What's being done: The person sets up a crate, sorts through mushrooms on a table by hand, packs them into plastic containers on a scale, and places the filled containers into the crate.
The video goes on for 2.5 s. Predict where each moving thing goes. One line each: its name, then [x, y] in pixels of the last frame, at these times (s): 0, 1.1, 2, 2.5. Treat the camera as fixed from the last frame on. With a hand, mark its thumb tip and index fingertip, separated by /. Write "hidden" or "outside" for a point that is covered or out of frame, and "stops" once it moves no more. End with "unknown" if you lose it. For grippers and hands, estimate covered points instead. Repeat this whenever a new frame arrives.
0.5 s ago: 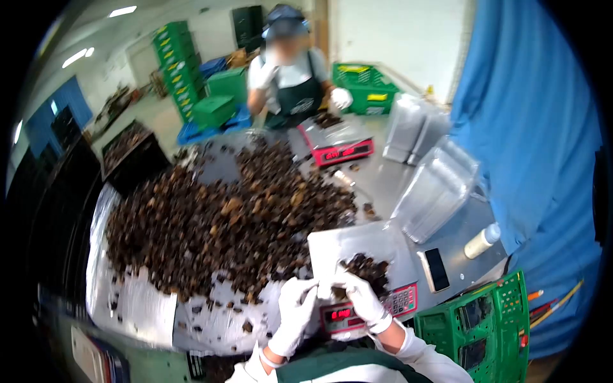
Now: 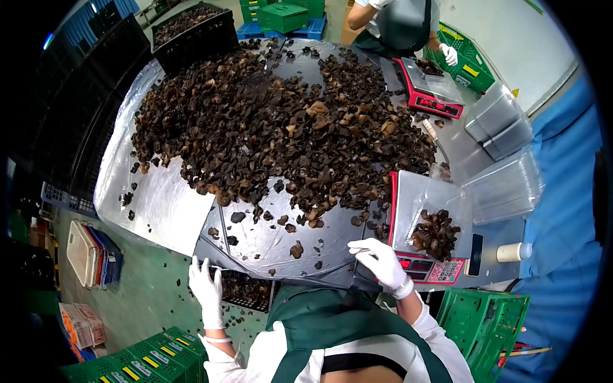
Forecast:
left hand: [219, 270]/[209, 258] [203, 189]/[190, 176] [236, 172]/[231, 161] [287, 198]/[285, 186]
right hand: [358, 258]/[353, 245] [340, 242]/[333, 240] [345, 240]/[335, 240] [346, 238]/[336, 237]

